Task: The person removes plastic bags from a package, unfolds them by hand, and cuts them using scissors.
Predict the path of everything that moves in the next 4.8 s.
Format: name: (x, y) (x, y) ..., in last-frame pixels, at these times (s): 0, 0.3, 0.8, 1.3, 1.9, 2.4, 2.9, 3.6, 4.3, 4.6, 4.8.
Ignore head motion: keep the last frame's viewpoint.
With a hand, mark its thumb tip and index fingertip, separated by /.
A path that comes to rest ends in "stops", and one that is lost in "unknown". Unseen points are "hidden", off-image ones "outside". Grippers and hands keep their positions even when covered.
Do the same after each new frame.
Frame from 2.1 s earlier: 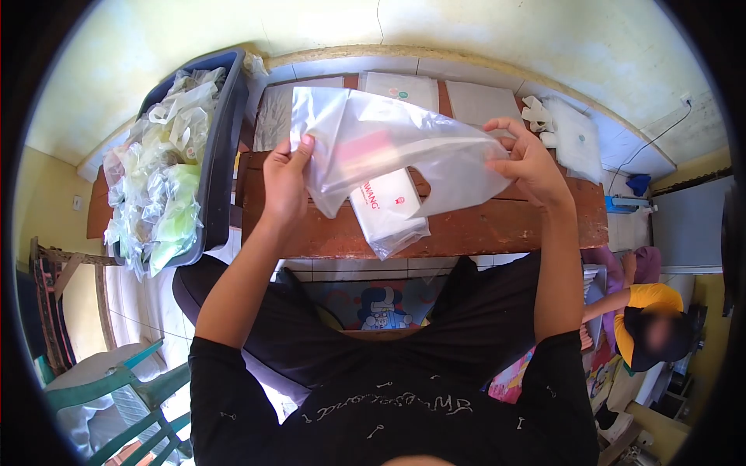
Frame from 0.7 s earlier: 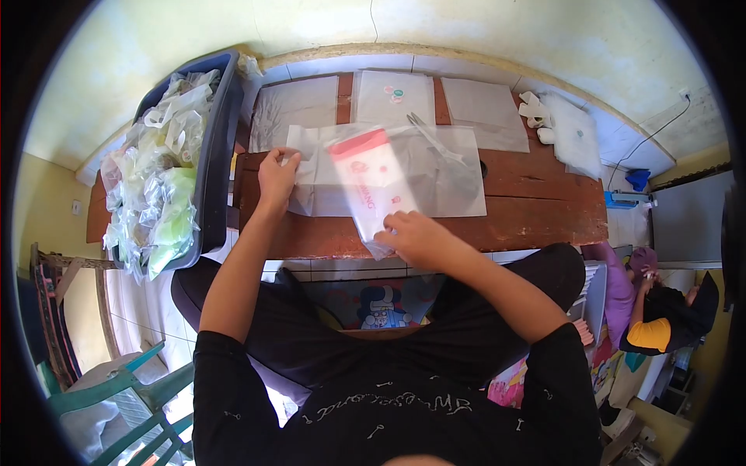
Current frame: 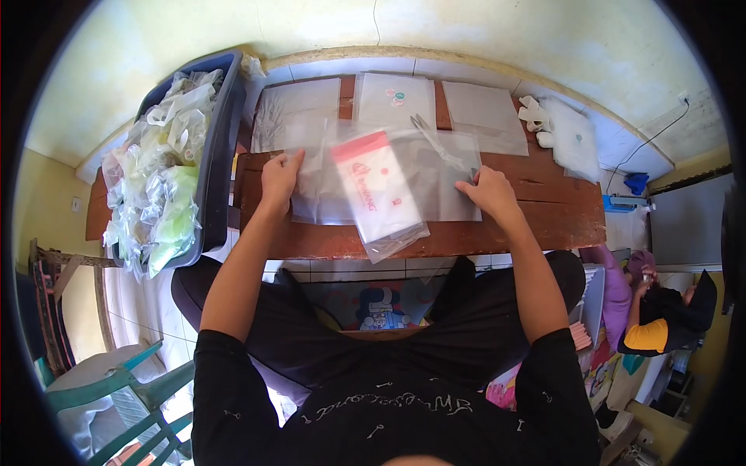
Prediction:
clear plastic bag: (394, 175) (393, 174) (397, 176) (407, 175) (421, 184) (407, 176) (377, 192) (358, 157) (384, 179) (405, 154) (414, 138)
clear plastic bag: (379, 175) (378, 174) (379, 178) (355, 177) (320, 198) (307, 205) (295, 222) (301, 200) (284, 189) stops
left hand: (303, 154)/(302, 164) (299, 155)/(301, 160) (305, 167)/(302, 162) (300, 161)/(297, 166) (267, 186)/(258, 165) (310, 165)/(298, 140) (318, 166)/(319, 148) (251, 179)/(252, 182) (353, 170)/(354, 164) (359, 200)/(361, 196) (359, 200)/(361, 202)
right hand: (461, 185)/(482, 178) (465, 184)/(486, 174) (466, 180)/(490, 168) (477, 175)/(488, 165) (505, 163)/(510, 152) (489, 157)/(485, 147) (431, 169)/(426, 152) (399, 138)/(374, 122) (428, 91)/(407, 61) (459, 78)/(448, 64) (470, 63)/(460, 58)

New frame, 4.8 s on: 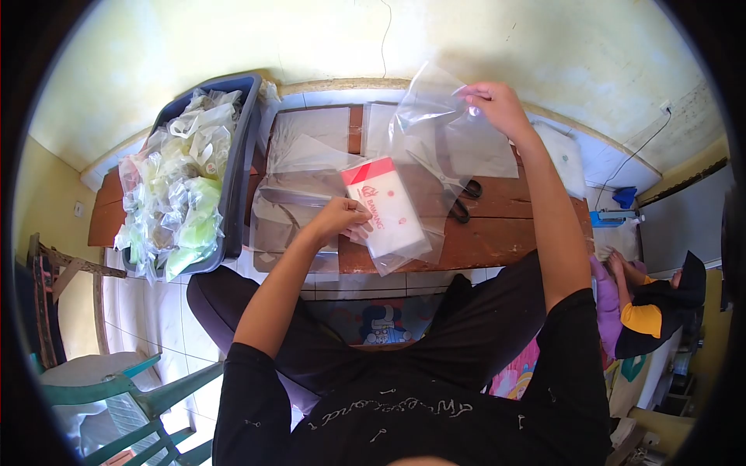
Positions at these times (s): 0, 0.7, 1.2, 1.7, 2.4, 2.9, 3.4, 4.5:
clear plastic bag: (420, 163) (398, 202) (400, 205) stops
left hand: (370, 218)/(370, 220) (354, 198)/(363, 207) (359, 214)/(359, 218) (359, 219)/(359, 222) (359, 207)/(358, 217) stops
right hand: (467, 98)/(459, 92) (404, 244)/(390, 232) (397, 258)/(386, 237) (438, 228)/(448, 220) (437, 230)/(449, 218) (438, 228)/(452, 212) (438, 228)/(449, 214) (439, 227)/(446, 222)

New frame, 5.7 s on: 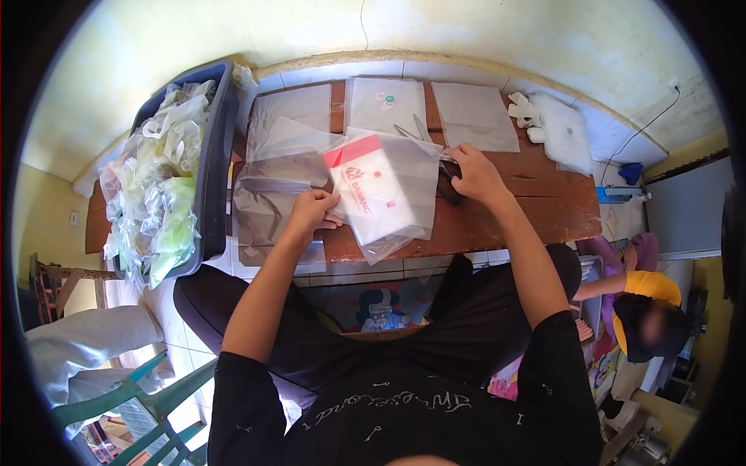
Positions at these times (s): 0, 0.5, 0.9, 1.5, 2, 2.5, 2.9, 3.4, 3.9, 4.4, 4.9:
clear plastic bag: (387, 186) (389, 186) (389, 186) (390, 188) (389, 189) (389, 192) (394, 187) (369, 175) (364, 165) stops
left hand: (338, 195)/(338, 203) (342, 190)/(340, 200) (344, 192)/(343, 199) (343, 191)/(343, 198) (345, 194)/(342, 200) (343, 195)/(341, 201) (344, 191)/(340, 197) (322, 162)/(317, 169) (330, 169)/(335, 177) stops
right hand: (458, 175)/(447, 155) (458, 184)/(451, 155) (459, 173)/(452, 156) (447, 181)/(454, 156) (393, 148)/(394, 125) (391, 152)/(394, 142) (407, 153)/(410, 153) (395, 146)/(398, 146) (398, 141)/(401, 143) (399, 147)/(402, 146) (399, 151)/(402, 146)

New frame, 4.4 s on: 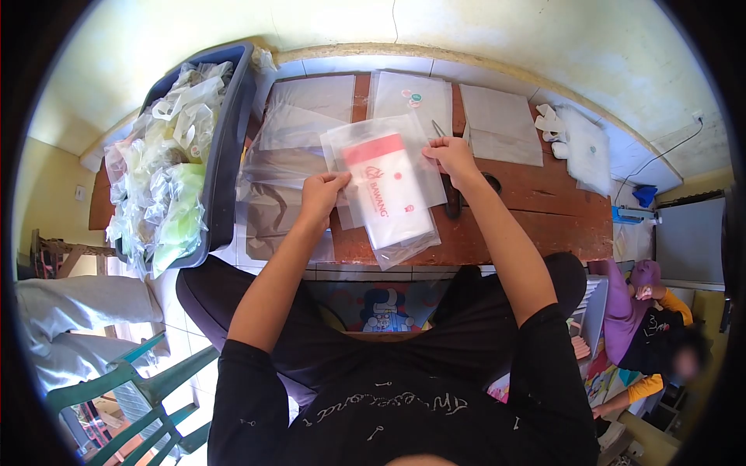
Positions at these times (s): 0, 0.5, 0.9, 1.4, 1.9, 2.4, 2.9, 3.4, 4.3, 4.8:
clear plastic bag: (384, 169) (382, 170) (383, 169) (379, 167) (379, 166) (381, 166) (381, 166) (376, 161) stops
black-handled scissors: (453, 168) (453, 168) (453, 168) (466, 171) (471, 173) (471, 175) (465, 182) (476, 211) (472, 238) (456, 216)
left hand: (348, 174)/(350, 179) (347, 172)/(351, 180) (348, 171)/(352, 179) (346, 169)/(349, 175) (342, 167)/(347, 174) (346, 169)/(349, 176) (348, 167)/(349, 176) (344, 166)/(346, 169) stops
right hand: (422, 150)/(426, 149) (422, 153)/(426, 148) (432, 151)/(438, 145) (470, 196)/(476, 176) (479, 191)/(480, 180) (472, 197)/(477, 177) (465, 202)/(472, 181) (471, 228)/(485, 210) (470, 254)/(482, 236) (453, 228)/(466, 214)

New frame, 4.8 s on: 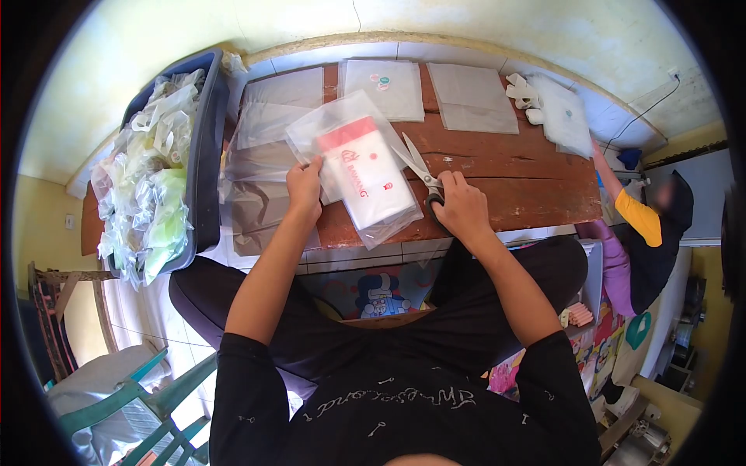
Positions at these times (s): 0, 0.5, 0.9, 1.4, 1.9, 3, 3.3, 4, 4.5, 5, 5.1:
black-handled scissors: (431, 182) (433, 171) (429, 169) (427, 173) (426, 175) (424, 172) (424, 173) (428, 170) (427, 167) stops
left hand: (318, 156)/(321, 156) (319, 159)/(321, 163) (317, 158)/(320, 163) (317, 154)/(317, 159) (328, 152)/(293, 132) (339, 144)/(325, 124) (347, 147)/(328, 124) unknown
right hand: (434, 200)/(445, 184) (432, 190)/(445, 174) (429, 188)/(445, 173) (428, 193)/(442, 178) (427, 195)/(441, 178) (426, 194)/(440, 179) (425, 195)/(440, 179) (429, 190)/(444, 177) (430, 187)/(443, 172) stops

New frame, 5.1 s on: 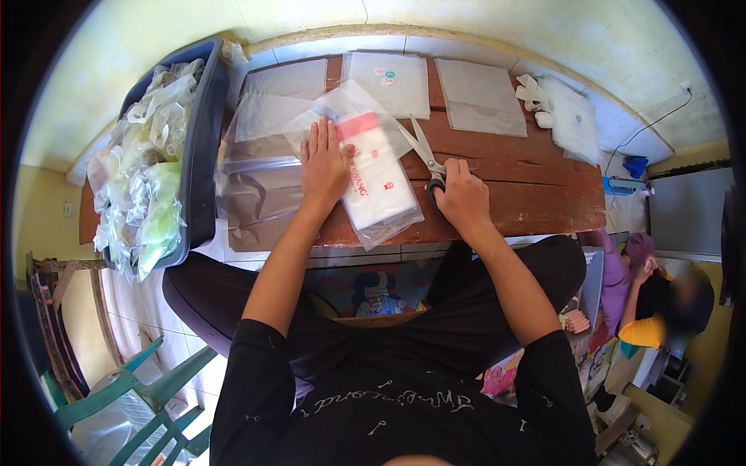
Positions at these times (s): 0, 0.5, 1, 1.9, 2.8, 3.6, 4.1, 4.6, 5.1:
black-handled scissors: (434, 165) (433, 165) (426, 157) (427, 148) (434, 153) (426, 147) (434, 151) (425, 144) (417, 138)
right hand: (435, 186)/(449, 173) (435, 184)/(450, 172) (429, 176)/(443, 165) (430, 169)/(446, 152) (441, 172)/(453, 158) (432, 165)/(446, 152) (433, 171)/(454, 155) (427, 164)/(446, 149) (423, 157)/(438, 143)

